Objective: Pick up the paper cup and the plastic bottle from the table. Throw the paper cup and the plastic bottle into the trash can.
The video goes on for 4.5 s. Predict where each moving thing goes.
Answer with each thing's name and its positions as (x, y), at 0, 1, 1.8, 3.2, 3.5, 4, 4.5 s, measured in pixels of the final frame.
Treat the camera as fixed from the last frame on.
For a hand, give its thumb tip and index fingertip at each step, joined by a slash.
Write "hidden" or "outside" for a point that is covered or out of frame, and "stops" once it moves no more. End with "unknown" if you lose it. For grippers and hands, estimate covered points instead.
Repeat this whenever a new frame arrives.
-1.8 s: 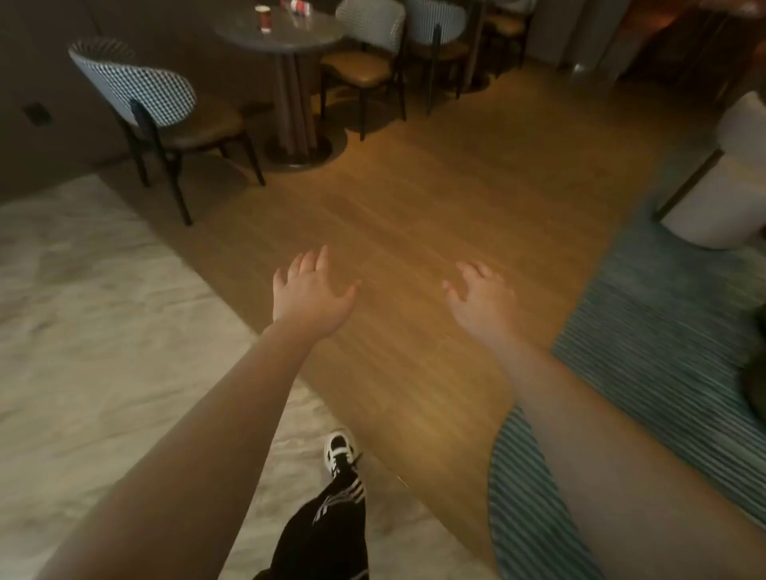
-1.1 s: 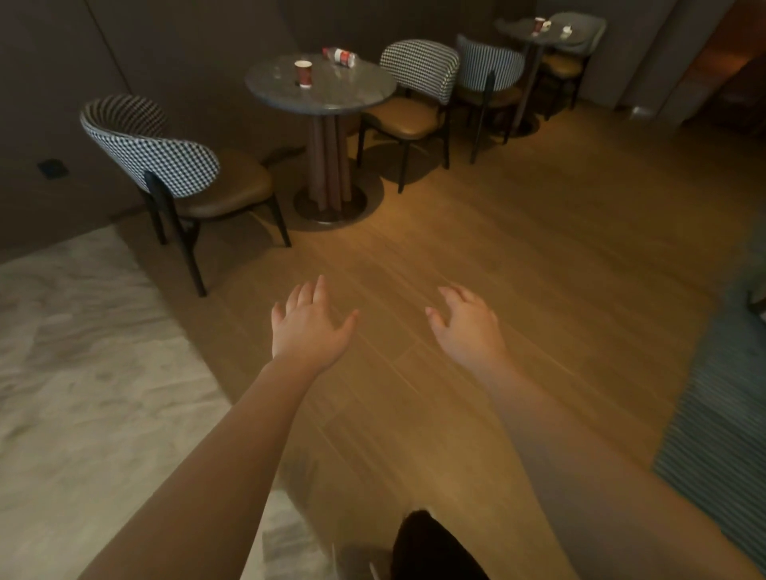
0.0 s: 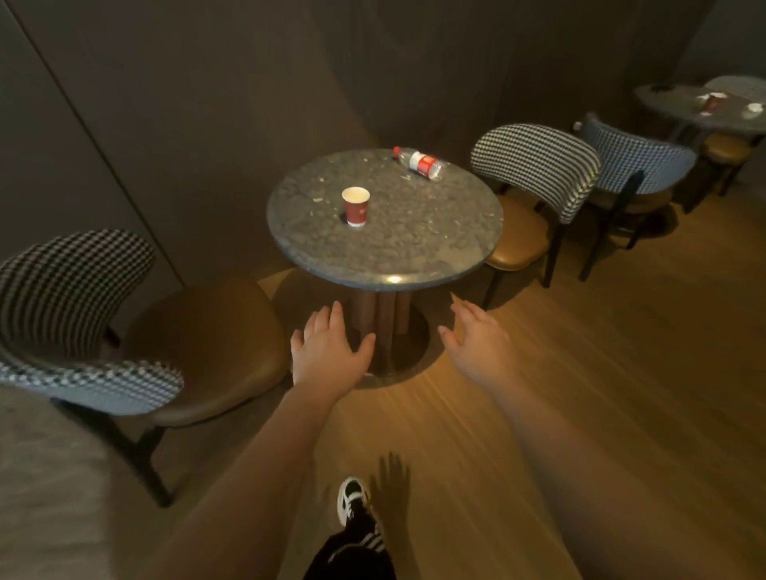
red paper cup: (356, 206) (356, 206) (373, 181) (606, 234) (729, 371) outside hidden
clear plastic bottle with red cap and label: (419, 163) (419, 163) (416, 159) (676, 288) outside outside hidden
left hand: (370, 330)/(336, 296) (378, 194)/(337, 177) (389, 176)/(364, 166) (614, 241)/(618, 213) (723, 382)/(761, 352) outside unknown
right hand: (440, 325)/(452, 303) (403, 175)/(402, 171) (417, 168)/(428, 160) (644, 288)/(676, 303) (749, 465)/outside outside unknown

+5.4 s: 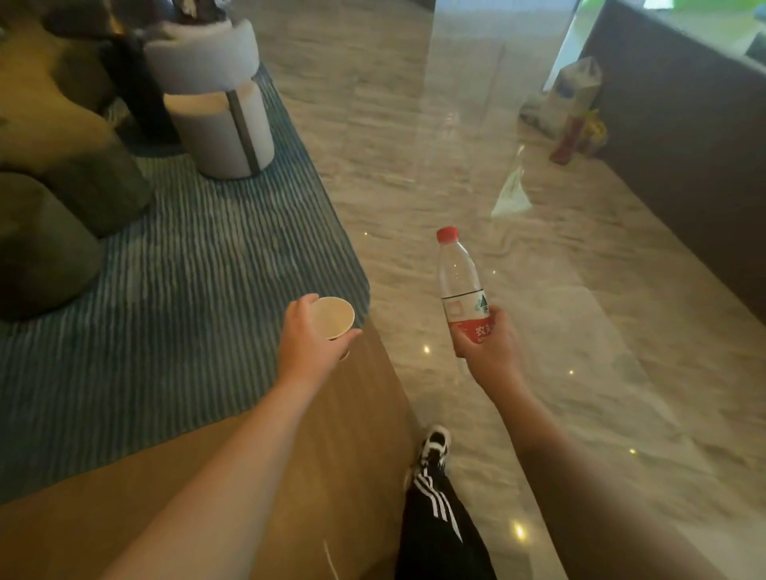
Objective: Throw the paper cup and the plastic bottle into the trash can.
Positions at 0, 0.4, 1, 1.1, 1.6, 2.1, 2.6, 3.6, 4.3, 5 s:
red paper cup: (333, 321) (369, 194) (351, 90) (342, 72) (309, 38) (274, 5) outside (216, 46) (224, 82) (224, 82)
clear plastic bottle with red cap and label: (463, 300) (451, 148) (398, 48) (387, 32) outside outside outside (201, 6) (213, 79) (209, 4)
left hand: (360, 328)/(316, 294) (396, 177)/(364, 159) (368, 67)/(347, 55) (357, 49)/(336, 38) (324, 15)/(306, 8) outside outside (214, 18)/(205, 24) (219, 56)/(212, 61) outside/(204, 5)
right hand: (450, 327)/(474, 313) (448, 164)/(460, 156) (398, 59)/(405, 54) (387, 42)/(395, 38) (347, 8)/(354, 5) outside outside (207, 8)/(203, 9) (220, 78)/(214, 78) outside/(197, 1)

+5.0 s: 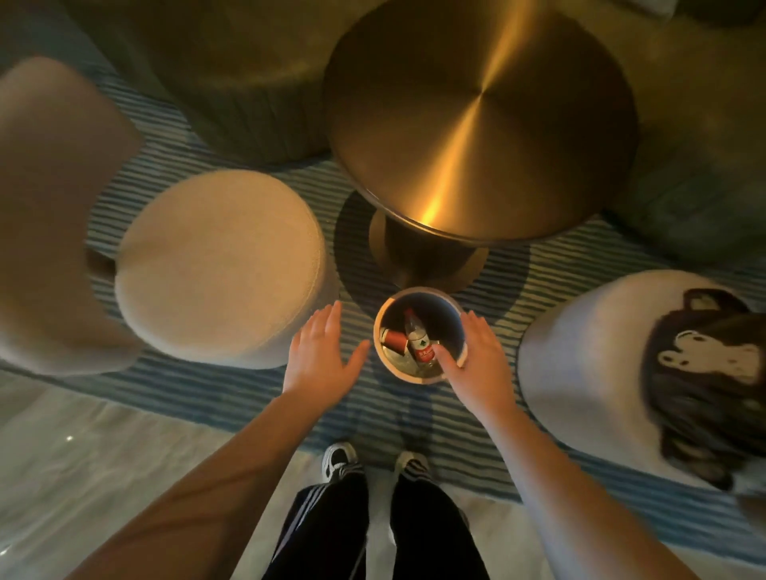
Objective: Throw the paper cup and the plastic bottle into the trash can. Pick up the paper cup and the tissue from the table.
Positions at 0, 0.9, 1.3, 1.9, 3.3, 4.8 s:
left hand: (367, 335)/(336, 296) outside outside outside outside outside
right hand: (435, 341)/(461, 310) outside outside outside outside outside

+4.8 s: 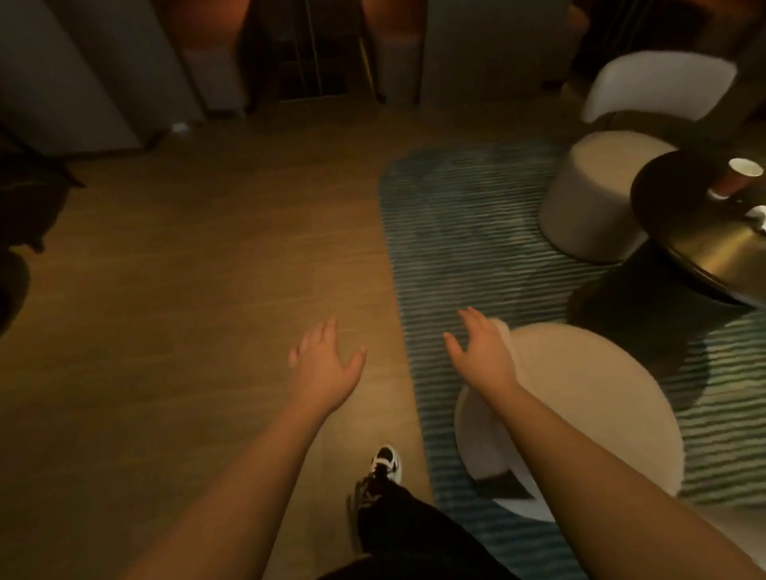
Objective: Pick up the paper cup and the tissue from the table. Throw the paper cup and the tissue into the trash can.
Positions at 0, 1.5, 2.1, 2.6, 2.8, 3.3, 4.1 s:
red paper cup: (735, 178) (735, 178) (735, 178) (750, 170) (749, 168) outside (533, 249)
crumpled white tissue: (758, 218) (758, 218) (758, 218) outside outside outside (456, 233)
left hand: (361, 344)/(330, 312) (644, 142)/(655, 128) (741, 176)/outside (752, 174)/outside (749, 170)/outside outside (518, 227)/(552, 254)
right hand: (446, 332)/(461, 310) (666, 177)/(690, 189) (762, 201)/outside (755, 223)/outside (764, 217)/outside outside (459, 232)/(453, 231)

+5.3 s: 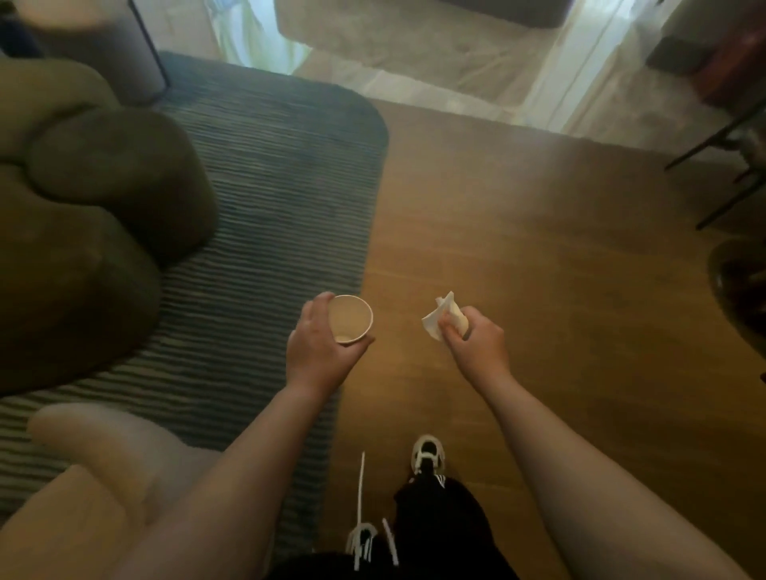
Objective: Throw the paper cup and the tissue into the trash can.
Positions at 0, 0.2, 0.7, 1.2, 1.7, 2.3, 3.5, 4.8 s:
red paper cup: (349, 319) (335, 241) (311, 76) outside outside outside outside outside
crumpled white tissue: (444, 317) (423, 235) (378, 68) outside outside outside outside outside
left hand: (372, 335)/(332, 294) (357, 249)/(319, 221) (329, 79)/(297, 63) outside outside outside outside outside
right hand: (443, 316)/(446, 329) (421, 233)/(424, 244) (377, 67)/(381, 74) outside outside outside outside outside

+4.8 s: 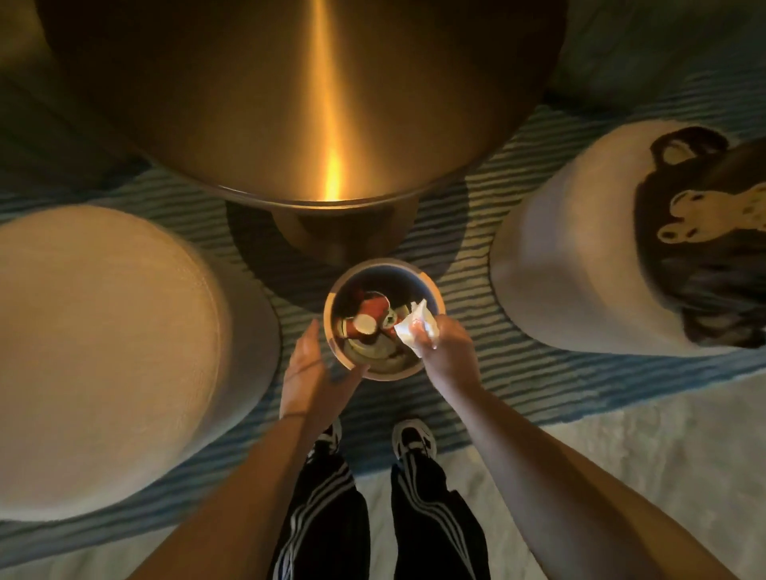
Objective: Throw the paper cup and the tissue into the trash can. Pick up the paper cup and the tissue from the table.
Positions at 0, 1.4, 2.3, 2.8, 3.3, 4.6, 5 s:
right hand: (417, 325)/(431, 322) outside unknown

